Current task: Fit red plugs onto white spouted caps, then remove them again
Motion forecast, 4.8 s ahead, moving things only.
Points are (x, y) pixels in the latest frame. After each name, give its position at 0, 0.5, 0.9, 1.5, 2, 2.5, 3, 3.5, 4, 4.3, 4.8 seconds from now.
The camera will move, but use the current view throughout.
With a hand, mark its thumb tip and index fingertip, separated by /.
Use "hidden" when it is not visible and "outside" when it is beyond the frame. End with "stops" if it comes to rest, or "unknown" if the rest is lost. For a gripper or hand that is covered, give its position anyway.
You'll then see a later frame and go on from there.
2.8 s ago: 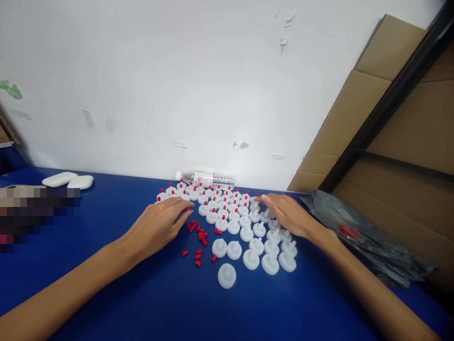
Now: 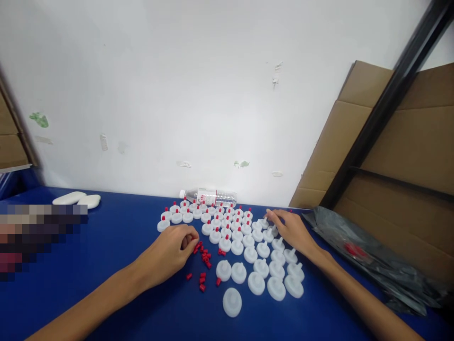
white spouted cap: (271, 223) (271, 232) hidden hidden hidden hidden hidden hidden hidden hidden hidden
white spouted cap: hidden hidden (248, 236) (248, 257) (234, 265) (236, 265) (256, 227) (256, 236) hidden hidden hidden
white spouted cap: (163, 225) (163, 225) (163, 225) (163, 225) (163, 225) (163, 225) (163, 225) (163, 225) (165, 223) (165, 222) (194, 229)
small red plug: hidden hidden hidden (236, 246) (224, 256) hidden hidden hidden hidden hidden hidden
small red plug: (163, 218) (163, 218) (163, 218) (163, 218) (163, 218) (163, 218) (163, 218) (163, 218) (164, 218) (164, 217) (182, 230)
left hand: (198, 237)/(197, 247) (196, 236)/(198, 244) (193, 230)/(197, 239) (217, 256)/(222, 246) (226, 267)/(221, 269) (219, 270)/(220, 286) (196, 227)/(192, 238) (194, 233)/(195, 239) (188, 224)/(189, 227) (167, 217)/(161, 217) (193, 223)/(186, 235)
right hand: (269, 213)/(265, 219) (273, 209)/(256, 211) (258, 233)/(242, 228) (244, 274)/(240, 250) (234, 295)/(233, 275) (238, 284)/(232, 279) (259, 224)/(249, 219) (256, 231)/(244, 229) (257, 230)/(247, 234) (258, 229)/(244, 225) (256, 239)/(246, 223)

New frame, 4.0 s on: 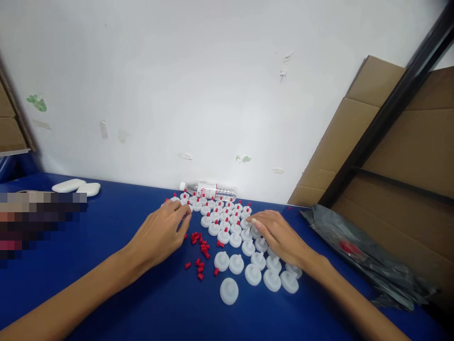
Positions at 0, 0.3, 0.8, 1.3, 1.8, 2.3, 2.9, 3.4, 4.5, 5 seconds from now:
white spouted cap: (164, 213) (165, 212) (194, 219) (237, 260) (282, 198) (272, 212) (267, 215) hidden hidden hidden
white spouted cap: hidden hidden hidden hidden (245, 214) (245, 214) (245, 214) (249, 202) (223, 206) (251, 204)
small red plug: (164, 207) (164, 207) (182, 219) hidden hidden hidden hidden hidden hidden hidden
left hand: (188, 215)/(189, 218) (167, 207)/(161, 207) (193, 214)/(186, 225) (228, 252)/(220, 269) (179, 193)/(172, 213) (184, 219)/(186, 221) (190, 225)/(186, 233) (191, 218)/(185, 232) (195, 213)/(185, 233) (191, 222)/(186, 231)
right hand: (256, 223)/(246, 226) (257, 222)/(243, 218) (255, 231)/(246, 216) (232, 269)/(232, 251) (276, 204)/(275, 196) (269, 209)/(271, 210) (271, 206)/(260, 209) (249, 195)/(249, 205) (226, 213)/(223, 218) (247, 199)/(250, 207)

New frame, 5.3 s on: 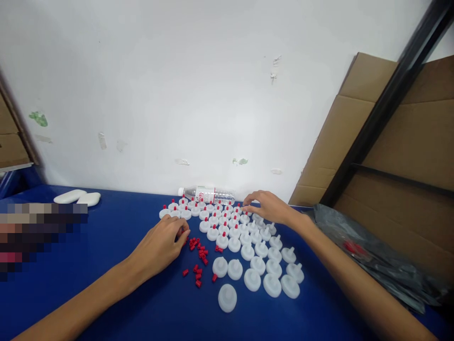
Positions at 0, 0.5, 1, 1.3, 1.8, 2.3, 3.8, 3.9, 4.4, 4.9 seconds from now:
white spouted cap: (240, 210) (244, 203) (227, 220) (215, 239) (212, 233) (250, 198) (246, 202) hidden hidden hidden
small red plug: hidden (247, 199) (217, 221) (201, 243) hidden hidden hidden hidden hidden hidden
left hand: (189, 230)/(186, 239) (190, 223)/(185, 240) (189, 219)/(185, 233) (207, 246)/(208, 248) (206, 227)/(189, 253) (182, 206)/(168, 226) (194, 229)/(192, 238) (195, 228)/(192, 239) (198, 228)/(200, 223) (200, 232)/(195, 247)
right hand: (242, 210)/(244, 209) (244, 204)/(243, 203) (220, 231)/(217, 219) (205, 262)/(204, 236) (210, 240)/(201, 234) (243, 197)/(242, 195) (238, 199)/(240, 206) (237, 202)/(237, 201) (215, 236)/(210, 225) (212, 242)/(213, 245)

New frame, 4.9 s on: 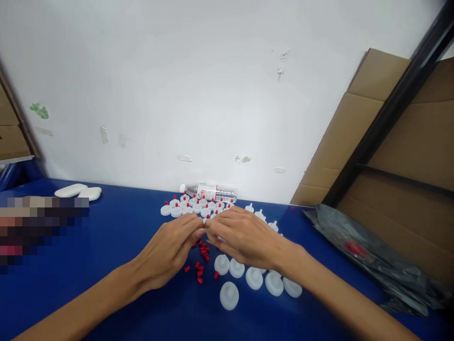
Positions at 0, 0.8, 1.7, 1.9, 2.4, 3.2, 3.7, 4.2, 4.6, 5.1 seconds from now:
left hand: (203, 228)/(197, 243) (189, 216)/(189, 220) (189, 224)/(189, 228) (192, 224)/(191, 230) (191, 212)/(191, 223) (185, 203)/(171, 226) (185, 216)/(189, 220) (187, 218)/(186, 219) (188, 220)/(185, 224) (188, 220)/(184, 224)
right hand: (214, 240)/(216, 243) (242, 204)/(243, 211) (241, 201)/(242, 212) (236, 206)/(241, 217) (227, 216)/(222, 205) (238, 201)/(231, 200) (236, 203)/(248, 218) (238, 203)/(245, 217) (239, 207)/(241, 215) (242, 207)/(238, 210)

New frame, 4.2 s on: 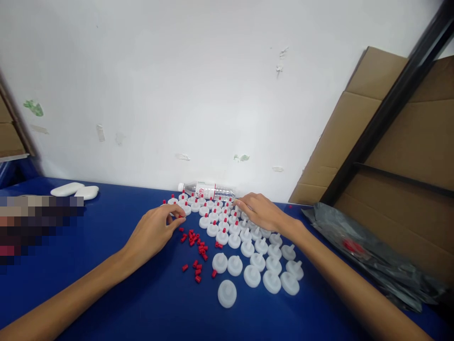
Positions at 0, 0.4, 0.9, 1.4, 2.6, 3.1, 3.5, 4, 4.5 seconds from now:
white spouted cap: hidden hidden hidden hidden (233, 210) (217, 235) (218, 237) (246, 210) (235, 218)
left hand: (186, 217)/(184, 218) (187, 219)/(183, 223) (186, 219)/(183, 223) (186, 222)/(184, 228) (189, 213)/(189, 218) (201, 230)/(201, 238) (201, 227)/(198, 241) (181, 201)/(173, 219) (188, 212)/(187, 216)
right hand: (236, 202)/(244, 215) (237, 205)/(239, 213) (241, 206)/(236, 209) (241, 199)/(240, 212) (228, 214)/(224, 207) (207, 249)/(206, 237) (208, 246)/(208, 242) (233, 203)/(230, 206) (232, 211)/(241, 224)

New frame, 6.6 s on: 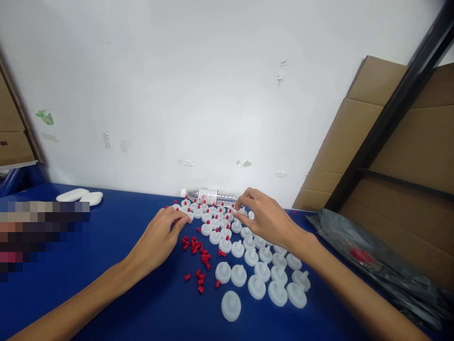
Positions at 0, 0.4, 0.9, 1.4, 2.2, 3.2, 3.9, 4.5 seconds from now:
white spouted cap: (237, 226) (238, 233) (237, 235) (235, 237) (216, 243) (234, 228) (235, 237) hidden
left hand: (188, 216)/(191, 224) (192, 226)/(194, 226) (192, 227)/(194, 228) (196, 232)/(198, 235) (209, 239)/(202, 253) (192, 221)/(195, 225) (192, 229)/(196, 231) (194, 227)/(197, 232)
right hand: (236, 214)/(237, 210) (237, 229)/(239, 229) (236, 233)/(240, 233) (227, 244)/(229, 241) (209, 256)/(208, 246) (226, 233)/(226, 230) (226, 236)/(229, 236) (224, 233)/(226, 227)

